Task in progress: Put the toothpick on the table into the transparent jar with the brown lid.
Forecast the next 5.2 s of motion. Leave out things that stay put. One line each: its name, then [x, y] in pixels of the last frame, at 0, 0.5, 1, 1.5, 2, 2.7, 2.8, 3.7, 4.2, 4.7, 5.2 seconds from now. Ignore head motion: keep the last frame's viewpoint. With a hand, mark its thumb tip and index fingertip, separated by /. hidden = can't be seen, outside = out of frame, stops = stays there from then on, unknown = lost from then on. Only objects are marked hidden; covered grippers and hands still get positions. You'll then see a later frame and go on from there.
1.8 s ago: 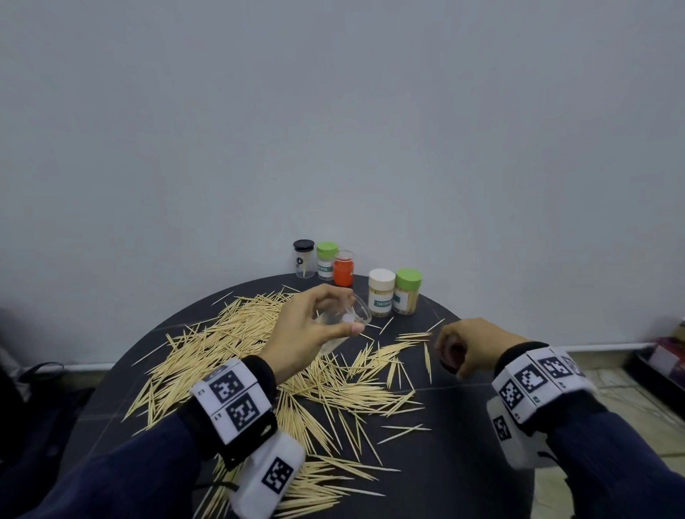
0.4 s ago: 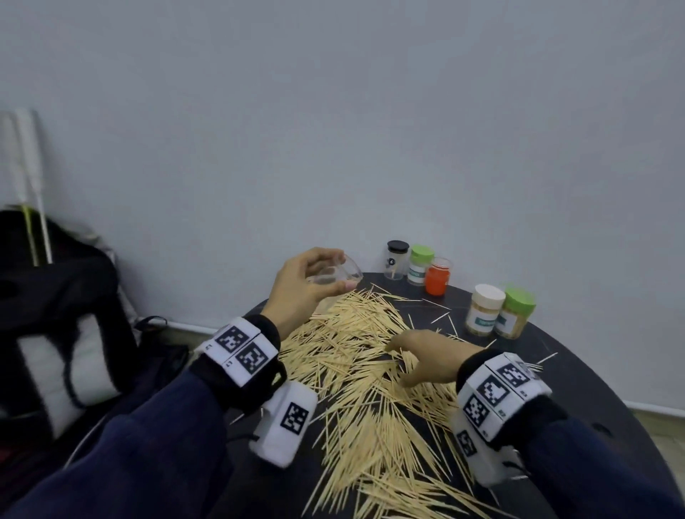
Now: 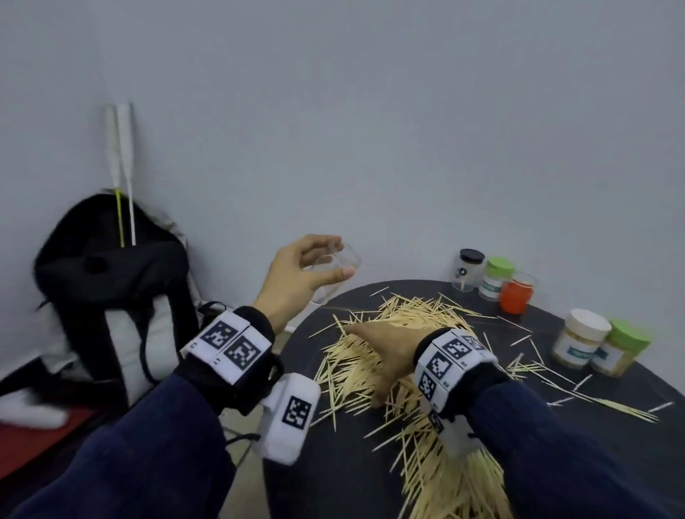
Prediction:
transparent plastic jar: [335, 273] [302, 278] [302, 272] [283, 271] [285, 273] [304, 275] [309, 273] [355, 276] [357, 278] [370, 286] [413, 319]
left hand: [351, 271]/[341, 239] [319, 274]/[310, 245] [321, 266]/[310, 238] [298, 264]/[288, 237] [303, 267]/[293, 239] [322, 269]/[312, 240] [327, 268]/[316, 240] [375, 270]/[363, 240] [377, 272]/[365, 242] [391, 281]/[381, 250] [437, 324]/[431, 289]
right hand: [371, 398]/[341, 323] [359, 393]/[331, 355] [395, 381]/[376, 364] [269, 398]/[286, 371] [319, 391]/[309, 388] [332, 428]/[328, 414] [348, 415]/[343, 414] [391, 364]/[428, 337] [417, 356]/[426, 354] [448, 352]/[452, 362] [500, 336]/[495, 354]

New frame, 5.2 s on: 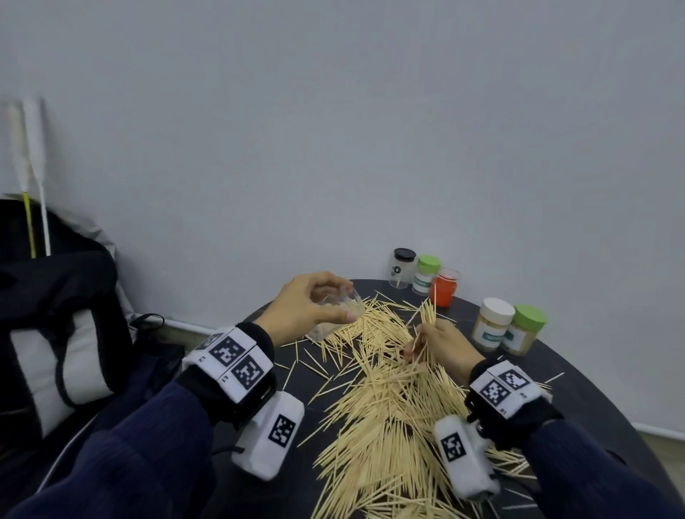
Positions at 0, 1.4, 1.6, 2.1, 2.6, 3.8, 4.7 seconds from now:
transparent plastic jar: [336, 315] [409, 346] [407, 343] [407, 338] [372, 319] [358, 314] [372, 320]
bunch of toothpicks: [424, 327] [446, 296] [440, 299] [413, 336] [373, 322] [359, 316] [371, 324]
bunch of toothpicks: hidden hidden hidden hidden hidden [393, 339] [417, 316]
left hand: [357, 318]/[353, 285] [432, 331]/[427, 311] [431, 325]/[424, 309] [434, 325]/[418, 311] [396, 311]/[384, 287] [376, 305]/[369, 282] [392, 313]/[382, 291]
right hand: [420, 325]/[413, 342] [440, 285]/[423, 285] [432, 290]/[418, 288] [438, 288]/[410, 293] [399, 382]/[378, 343] [384, 361]/[386, 358] [409, 319]/[402, 323]

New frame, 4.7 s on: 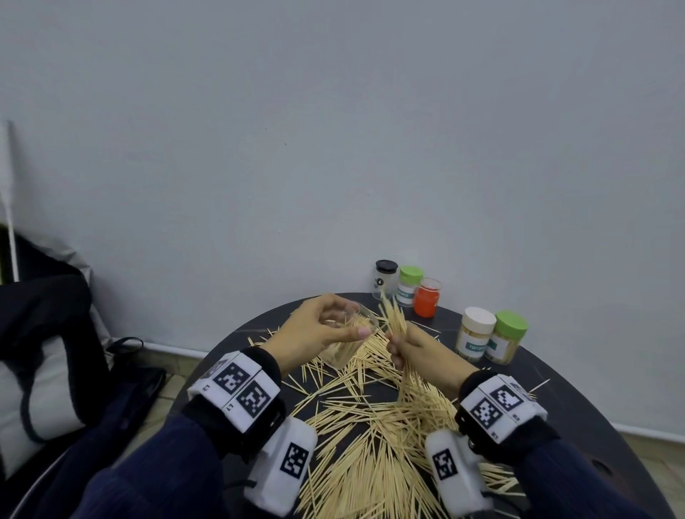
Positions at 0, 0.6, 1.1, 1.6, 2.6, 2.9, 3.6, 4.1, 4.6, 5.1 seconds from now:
transparent plastic jar: [349, 337] [378, 368] [385, 359] [380, 354] [376, 352] [374, 350] [369, 335] [367, 336] [370, 339] [363, 337]
bunch of toothpicks: [349, 341] [376, 373] hidden hidden hidden hidden hidden hidden hidden hidden
bunch of toothpicks: [397, 330] [434, 293] [412, 308] [395, 326] [381, 345] [380, 344] hidden hidden hidden hidden
left hand: [369, 329]/[360, 306] [404, 371]/[396, 335] [406, 340]/[400, 332] [405, 340]/[395, 321] [399, 338]/[385, 318] [395, 336]/[385, 318] [389, 349]/[383, 313] [392, 355]/[387, 317] [393, 358]/[387, 321] [387, 355]/[378, 320]
right hand: [389, 333]/[381, 338] [423, 280]/[419, 278] [406, 296]/[383, 295] [395, 305]/[371, 302] [404, 296]/[384, 305] [418, 286]/[393, 288] [385, 330]/[386, 323] [383, 336]/[384, 330] [387, 321]/[385, 321] [417, 432]/[392, 384]

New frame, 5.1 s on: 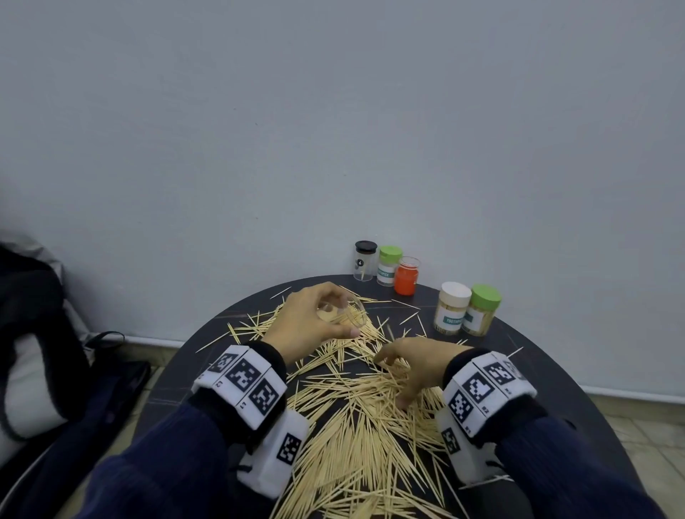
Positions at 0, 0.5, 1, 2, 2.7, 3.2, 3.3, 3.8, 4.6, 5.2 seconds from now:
transparent plastic jar: [339, 316] [342, 318] [343, 317] [356, 347] [359, 334] [358, 329] [357, 329] [342, 307] [347, 316] [351, 314]
bunch of toothpicks: hidden hidden hidden [412, 277] [378, 300] [361, 323] [361, 324] hidden hidden hidden
left hand: [363, 331]/[354, 298] [366, 334]/[356, 301] [365, 333]/[357, 301] [381, 348]/[378, 319] [382, 317]/[378, 291] [382, 312]/[373, 295] [380, 313]/[372, 294] [368, 319]/[359, 288] [374, 333]/[366, 299] [375, 328]/[368, 296]
right hand: [396, 403]/[372, 360] [375, 391]/[365, 362] [379, 357]/[370, 354] [403, 266]/[401, 261] [375, 278]/[370, 272] [377, 279]/[348, 280] [373, 280]/[347, 277] [359, 308]/[362, 298] [354, 312]/[358, 311] [382, 298]/[383, 302]

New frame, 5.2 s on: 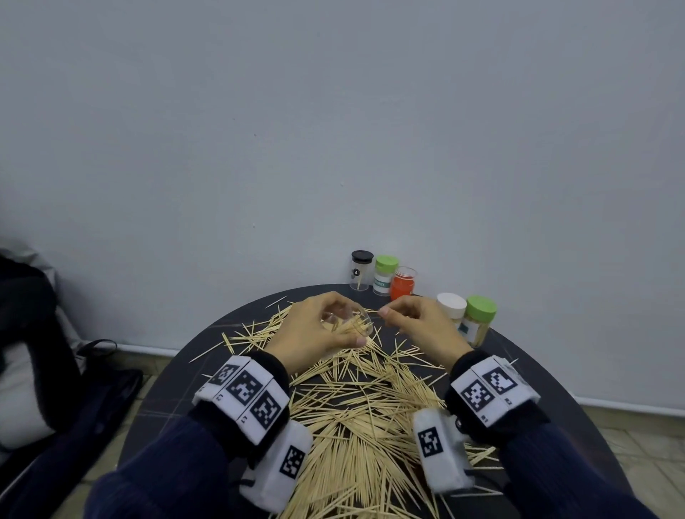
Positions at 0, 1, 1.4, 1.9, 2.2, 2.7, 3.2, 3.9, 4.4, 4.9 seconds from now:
transparent plastic jar: [346, 325] [351, 330] [351, 332] [352, 332] [350, 333] [353, 337] [347, 366] [354, 354] [352, 350] [344, 345]
bunch of toothpicks: hidden hidden hidden [399, 378] [395, 366] [394, 335] [413, 292] [383, 308] [369, 325] [350, 336]
left hand: [370, 339]/[363, 307] [375, 341]/[364, 308] [375, 342]/[365, 308] [376, 345]/[365, 311] [375, 346]/[365, 313] [376, 345]/[367, 315] [375, 360]/[364, 331] [385, 340]/[373, 299] [383, 340]/[366, 314] [370, 327]/[352, 308]
right hand: [377, 309]/[378, 313] [386, 408]/[406, 382] [392, 389]/[399, 376] [391, 371]/[394, 389] [391, 366]/[388, 373] [381, 330]/[374, 336] [409, 275]/[405, 271] [380, 291]/[367, 287] [369, 293]/[354, 299] [368, 302]/[350, 310]

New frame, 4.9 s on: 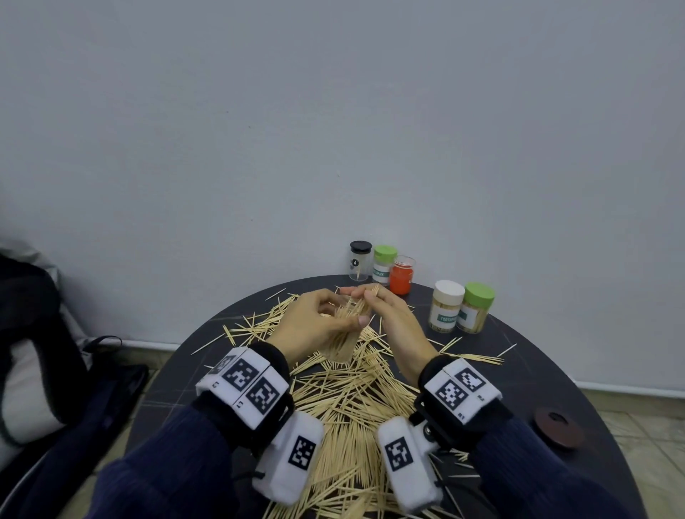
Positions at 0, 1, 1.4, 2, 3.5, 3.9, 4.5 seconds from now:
transparent plastic jar: [342, 333] [334, 313] [343, 322] [342, 320] [326, 315] [330, 317] [333, 320]
left hand: [368, 314]/[350, 297] [360, 328]/[345, 295] [369, 344]/[360, 306] [366, 342]/[356, 303] [352, 336]/[342, 300] [357, 338]/[347, 303] [360, 340]/[349, 304]
right hand: [365, 290]/[347, 298] [349, 312]/[348, 308] [357, 314]/[357, 309] [354, 318]/[355, 315] [375, 371]/[388, 349] [394, 421]/[403, 388] [394, 403]/[395, 382]

